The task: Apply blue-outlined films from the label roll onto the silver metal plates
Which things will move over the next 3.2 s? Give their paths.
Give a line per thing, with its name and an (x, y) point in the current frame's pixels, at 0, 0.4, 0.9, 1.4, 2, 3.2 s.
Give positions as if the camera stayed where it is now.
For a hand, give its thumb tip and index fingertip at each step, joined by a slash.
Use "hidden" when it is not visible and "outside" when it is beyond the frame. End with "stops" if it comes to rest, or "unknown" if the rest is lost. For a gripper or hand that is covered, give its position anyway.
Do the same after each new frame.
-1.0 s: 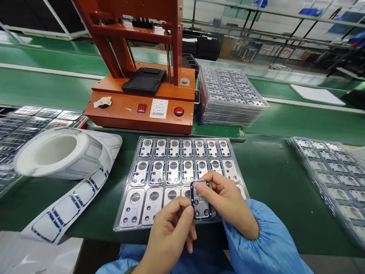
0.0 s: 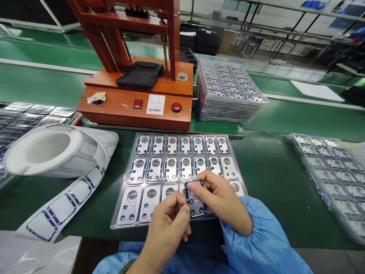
silver metal plate with blue-outlined film: (195, 199) (232, 167) (223, 174) stops
white label roll with backing strip: (66, 177) (66, 177) (66, 177) (81, 185) (53, 198) (27, 202)
blue-outlined film: (42, 226) (42, 226) (42, 226) (42, 226) (33, 246) (127, 217)
left hand: (194, 203)/(187, 214) (163, 200)/(165, 203) (15, 272)/(15, 266) (35, 236)/(21, 237) outside/(1, 270) (94, 243)/(96, 233)
right hand: (190, 186)/(192, 189) (233, 156)/(232, 159) unknown

